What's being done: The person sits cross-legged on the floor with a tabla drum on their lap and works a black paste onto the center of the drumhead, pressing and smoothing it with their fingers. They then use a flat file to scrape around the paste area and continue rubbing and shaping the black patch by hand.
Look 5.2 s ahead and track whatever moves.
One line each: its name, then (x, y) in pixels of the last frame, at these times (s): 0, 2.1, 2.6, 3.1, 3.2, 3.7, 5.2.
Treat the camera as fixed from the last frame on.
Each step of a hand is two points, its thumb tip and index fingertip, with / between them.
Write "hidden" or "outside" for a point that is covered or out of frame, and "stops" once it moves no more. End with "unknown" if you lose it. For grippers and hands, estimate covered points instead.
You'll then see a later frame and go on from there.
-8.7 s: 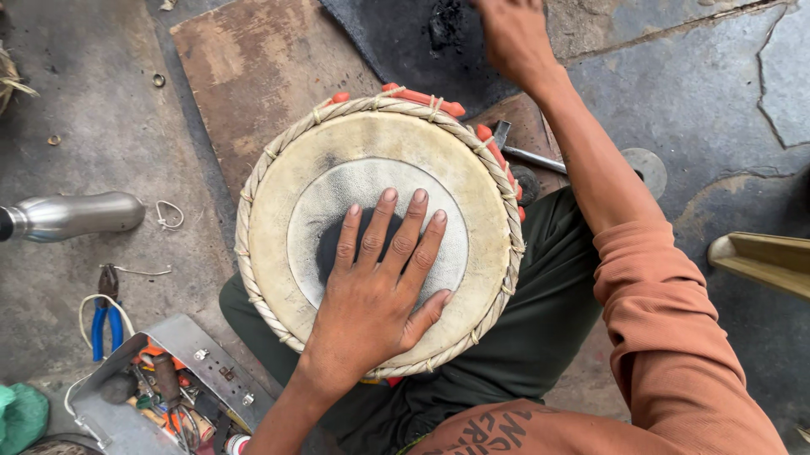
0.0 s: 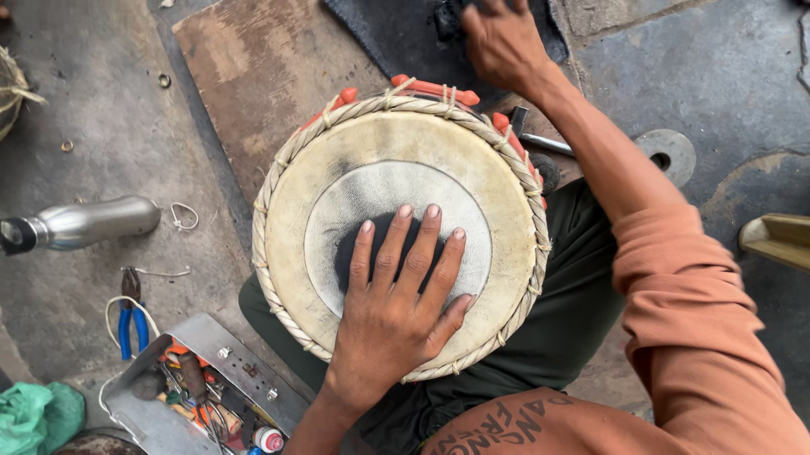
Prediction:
tabla drum: (400, 236) (406, 237) (407, 233) (414, 225) (412, 224) (408, 229) (417, 229)
dark grey wrapping sheet: (428, 38) (396, 24) (407, 52) (423, 87) (423, 87) hidden hidden
left hand: (466, 299)/(459, 235) (474, 299)/(474, 241) (467, 302)/(477, 244) (329, 235)/(287, 162) (322, 244)/(294, 167) (335, 236)/(314, 173) (347, 233)/(338, 191)
right hand: (471, 35)/(475, 24) (453, 24)/(441, 3) (465, 5)/outside (594, 67)/(593, 48) (580, 159)/(580, 129) (467, 317)/(444, 307) (486, 333)/(472, 284)

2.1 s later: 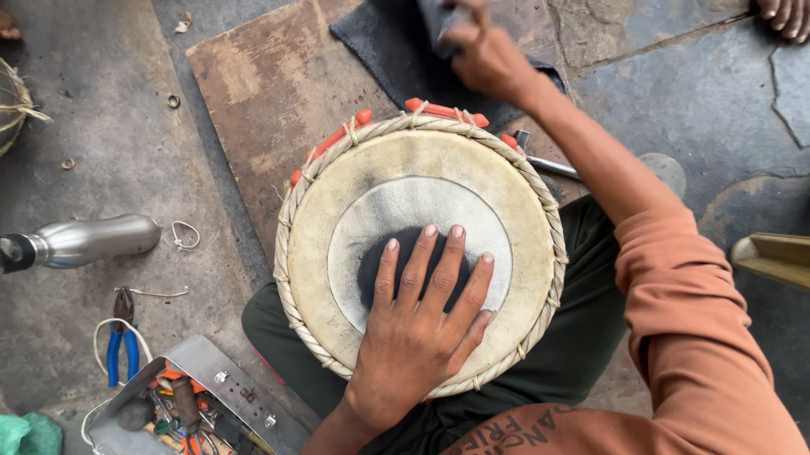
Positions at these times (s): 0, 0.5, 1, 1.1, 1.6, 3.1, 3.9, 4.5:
tabla drum: (419, 254) (421, 250) (432, 241) (430, 240) (427, 245) (433, 245) (433, 240) (430, 239)
dark grey wrapping sheet: (418, 53) (429, 78) (443, 110) (443, 110) hidden hidden hidden hidden
left hand: (486, 316)/(487, 258) (480, 318)/(492, 260) (347, 251)/(308, 179) (341, 260)/(314, 184) (352, 252)/(334, 191) (362, 249)/(355, 209) (352, 253)/(350, 207) (353, 250)/(351, 206)
right hand: (456, 56)/(445, 37) (468, 39)/(457, 11) (589, 97)/(588, 80) (584, 180)/(583, 153) (480, 333)/(461, 323) (499, 350)/(485, 301) (495, 323)/(481, 278) (515, 286)/(493, 281)

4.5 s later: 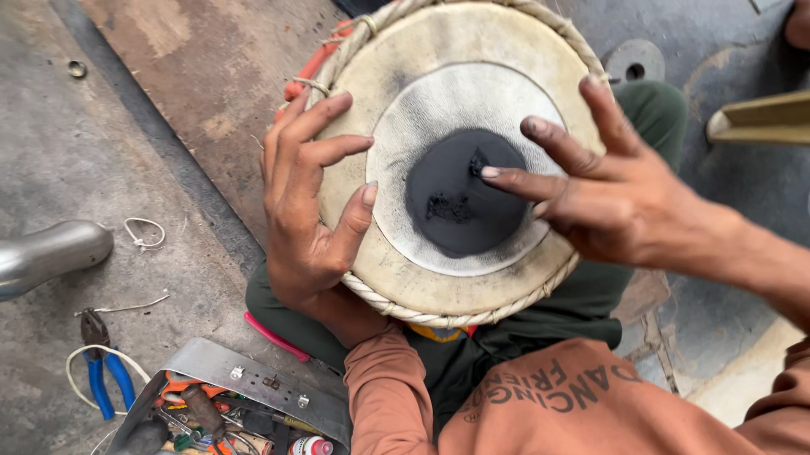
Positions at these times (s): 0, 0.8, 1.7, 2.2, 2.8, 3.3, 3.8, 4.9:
left hand: (371, 190)/(360, 137) (376, 183)/(337, 115) (376, 172)/(364, 125) (377, 178)/(365, 133) (376, 177)/(366, 134) (374, 177)/(370, 132) (377, 177)/(370, 134) (383, 172)/(367, 130)
right hand: (545, 195)/(529, 192) (536, 206)/(534, 206) (541, 193)/(509, 176) (504, 234)/(472, 222) (539, 186)/(526, 171) (548, 198)/(528, 192) (510, 243)/(506, 234) (519, 202)/(487, 172)

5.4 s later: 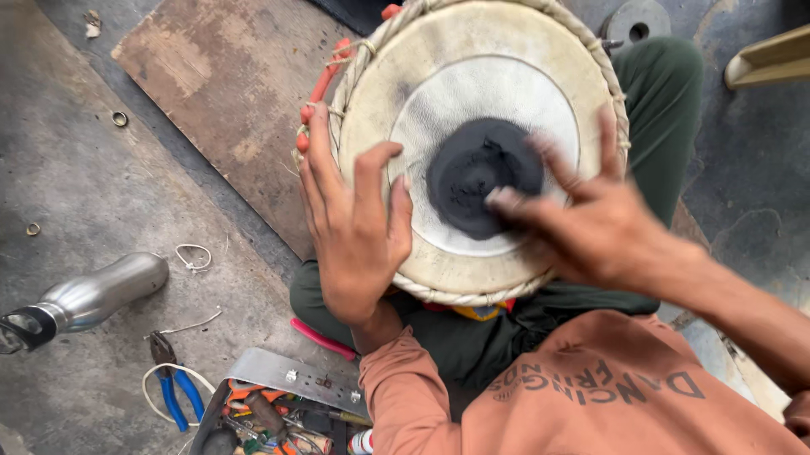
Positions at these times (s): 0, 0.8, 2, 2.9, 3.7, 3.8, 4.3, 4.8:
left hand: (400, 179)/(388, 145) (397, 181)/(384, 161) (403, 184)/(395, 156) (401, 187)/(397, 154) (399, 190)/(399, 159) (402, 189)/(401, 158) (395, 186)/(392, 158) (396, 181)/(380, 152)
right hand: (512, 211)/(475, 190) (579, 237)/(549, 211) (530, 197)/(485, 180) (521, 226)/(489, 209) (522, 176)/(489, 150) (548, 183)/(513, 154) (518, 212)/(491, 190) (531, 193)/(512, 164)

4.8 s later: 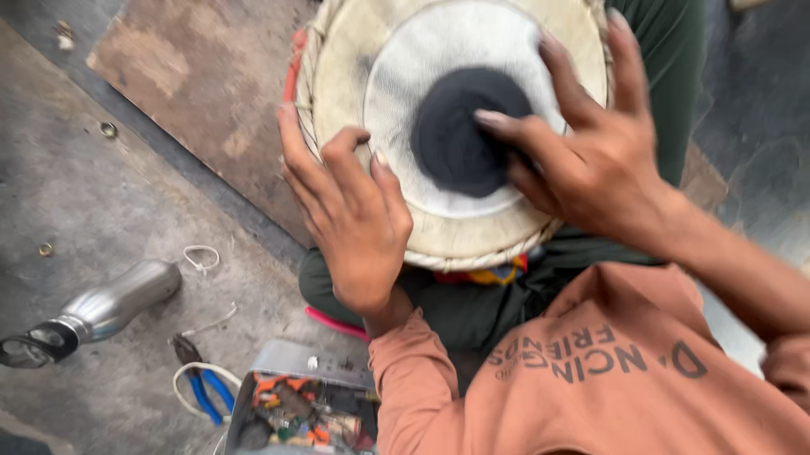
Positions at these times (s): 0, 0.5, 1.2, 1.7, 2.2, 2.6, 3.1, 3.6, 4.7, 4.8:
tabla drum: (456, 111) (460, 118) (464, 123) (466, 121) (467, 122) (467, 123) (454, 112) (428, 102) (423, 106) (422, 107)
left hand: (378, 160)/(357, 132) (377, 172)/(363, 130) (379, 184)/(369, 144) (380, 178)/(370, 144) (386, 187)/(374, 146) (387, 187)/(374, 148) (343, 196)/(313, 182) (361, 157)/(286, 123) (346, 168)/(327, 159) (350, 169)/(317, 153)
right hand: (519, 156)/(496, 128) (531, 166)/(505, 141) (518, 202)/(493, 184) (533, 144)/(503, 108) (493, 160)/(463, 135) (492, 197)/(466, 185) (581, 121)/(597, 51) (544, 150)/(486, 150) (466, 132)/(416, 129) (471, 86)/(428, 63)

